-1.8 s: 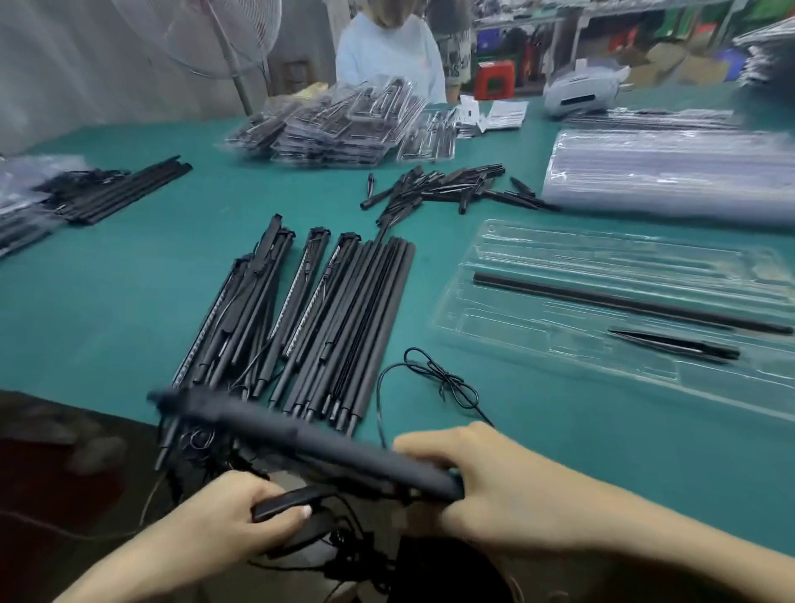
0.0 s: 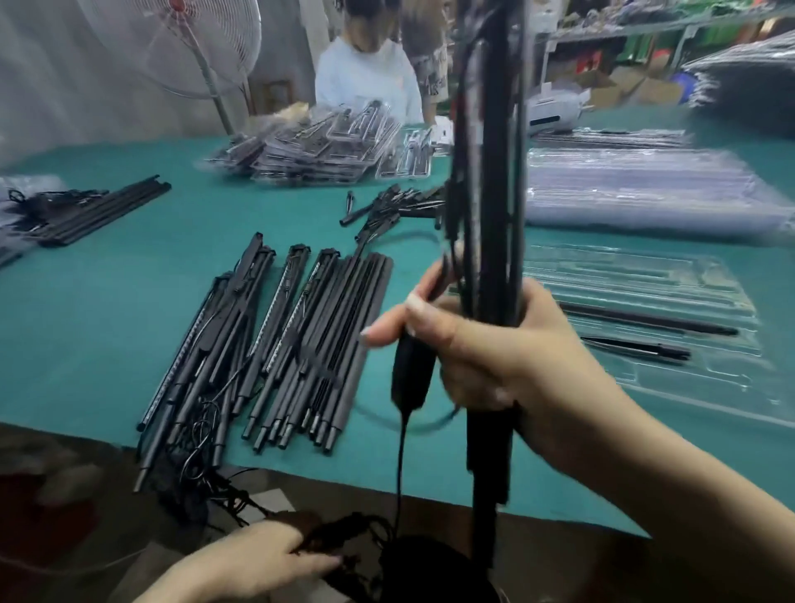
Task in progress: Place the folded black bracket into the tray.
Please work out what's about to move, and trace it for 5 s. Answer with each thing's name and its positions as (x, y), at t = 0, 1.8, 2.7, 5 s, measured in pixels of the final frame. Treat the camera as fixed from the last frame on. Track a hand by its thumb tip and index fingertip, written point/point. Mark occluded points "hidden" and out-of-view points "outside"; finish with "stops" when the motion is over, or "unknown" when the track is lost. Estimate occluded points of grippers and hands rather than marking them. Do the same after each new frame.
folded black bracket: (493, 249) hidden (745, 16) hidden
black controller with cable: (414, 367) hidden (661, 312) hidden

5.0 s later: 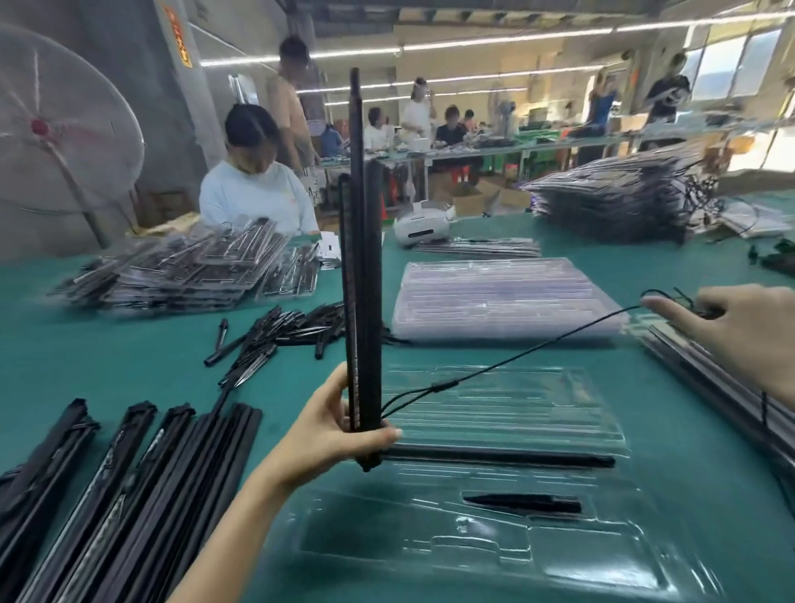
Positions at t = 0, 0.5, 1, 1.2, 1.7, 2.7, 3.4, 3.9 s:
folded black bracket: hidden (498, 390) (478, 494) (475, 496) (467, 474) (450, 474) (447, 471) (428, 449)
black controller with cable: hidden hidden outside (696, 500) outside (688, 505) outside outside
clear plastic tray with hinged lid: (491, 485) (491, 485) (491, 485) (491, 485) (491, 485) (491, 485) (480, 474) (444, 445)

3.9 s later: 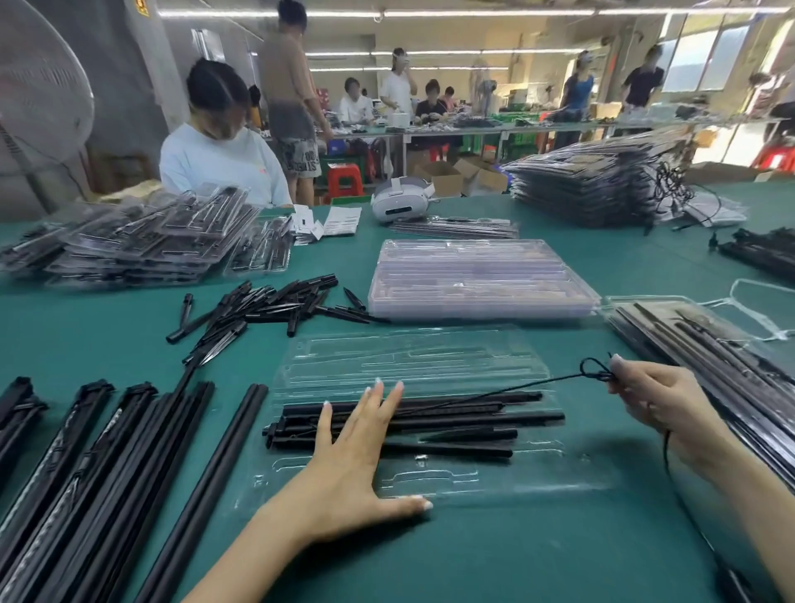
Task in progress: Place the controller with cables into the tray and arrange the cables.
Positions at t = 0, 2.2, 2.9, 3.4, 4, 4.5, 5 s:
black controller with cable: (733, 584) hidden (466, 402) (445, 475) (430, 484) (434, 484) (425, 481)

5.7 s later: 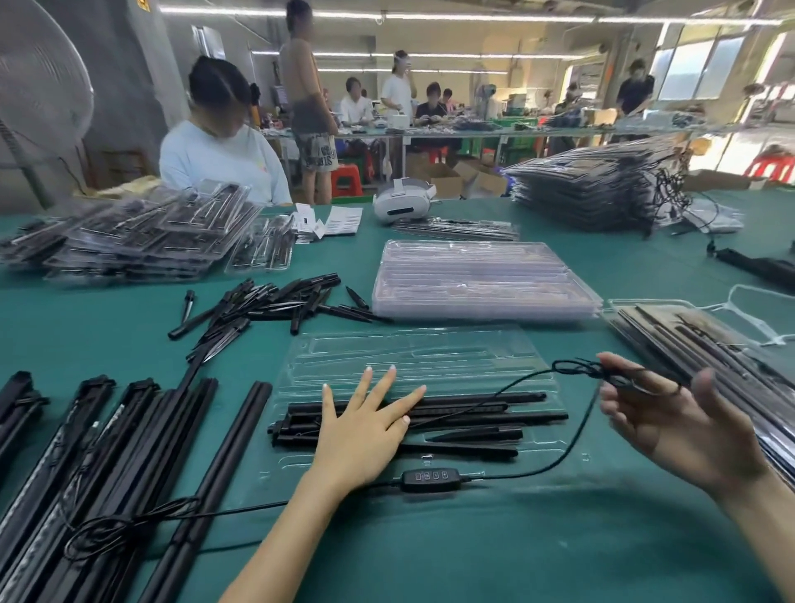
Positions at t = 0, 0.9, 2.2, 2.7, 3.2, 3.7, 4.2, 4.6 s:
left hand: (403, 409)/(423, 377) (404, 409)/(422, 379) (399, 424)/(464, 425) (443, 451)/(467, 433) stops
right hand: (648, 363)/(601, 349) (550, 353)/(549, 338) (597, 406)/(608, 409) (593, 419)/(591, 399) (514, 479)/(519, 448) (553, 451)/(556, 443) (589, 388)/(580, 397) (602, 403)/(605, 388)

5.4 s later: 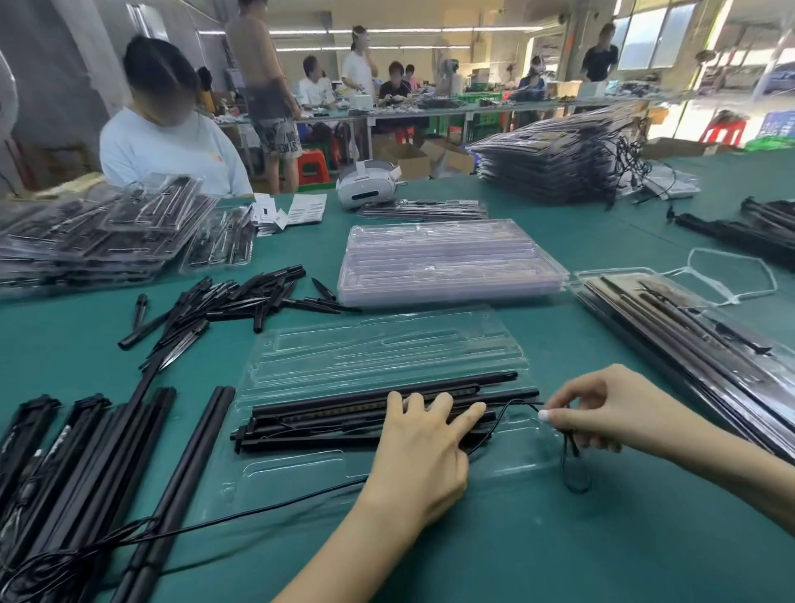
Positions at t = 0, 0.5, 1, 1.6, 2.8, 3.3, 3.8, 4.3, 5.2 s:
black controller with cable: (404, 470) (402, 472) (396, 473) (386, 473) (405, 474) stops
clear plastic tray with hinged lid: (385, 408) (385, 408) (385, 408) (385, 408) (385, 408) (385, 408) (385, 408) (397, 399) (383, 440)
left hand: (456, 432)/(480, 384) (466, 436)/(498, 392) (475, 441)/(507, 405) (505, 452)/(510, 389) outside/(489, 522) (563, 542)/(474, 436) (554, 551)/(515, 481) (509, 508)/(524, 506) (494, 494)/(530, 435)
right hand: (539, 421)/(546, 425) (552, 454)/(538, 450) (507, 433)/(527, 437) (507, 444)/(520, 453) (540, 460)/(521, 442) (540, 466)/(514, 428) (519, 346)/(523, 310) (521, 353)/(500, 318) (465, 420)/(438, 385)

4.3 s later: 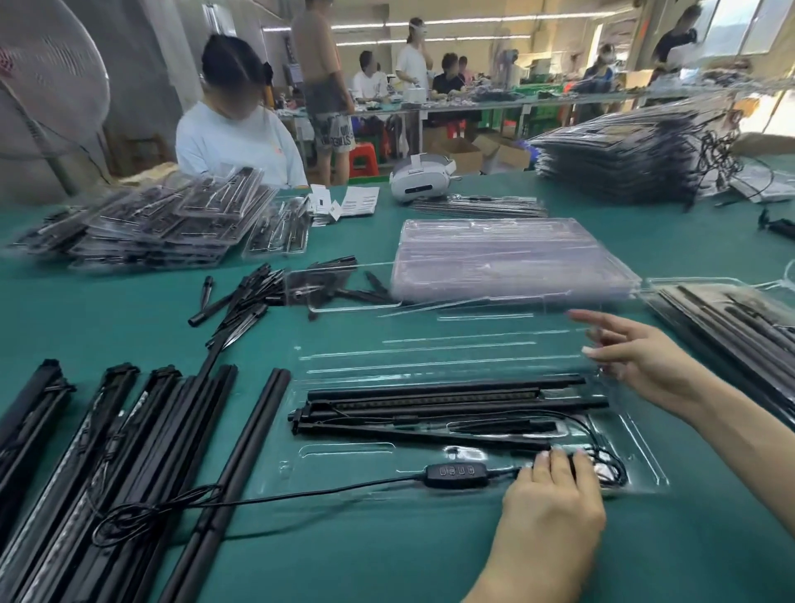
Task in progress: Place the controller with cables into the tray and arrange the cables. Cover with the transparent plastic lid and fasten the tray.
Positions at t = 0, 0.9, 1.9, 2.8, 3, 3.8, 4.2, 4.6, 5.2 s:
clear plastic tray with hinged lid: (453, 398) (440, 439) (448, 435) (440, 435) (437, 437) (448, 444) (447, 444) (441, 447) (452, 432)
left hand: (567, 525)/(581, 525) (553, 508)/(597, 451) (531, 498)/(556, 509) (297, 432)/(296, 410) (237, 527)/(217, 500) (274, 425)/(256, 451) (251, 472)/(225, 495) (383, 384)/(397, 329) (506, 443)/(527, 401)
right hand: (584, 362)/(563, 323) (524, 427)/(493, 387) (525, 436)/(495, 385) (528, 439)/(493, 395) (528, 437)/(493, 392) (530, 440)/(493, 398) (532, 441)/(494, 399) (529, 440)/(495, 394) (594, 391)/(593, 351)

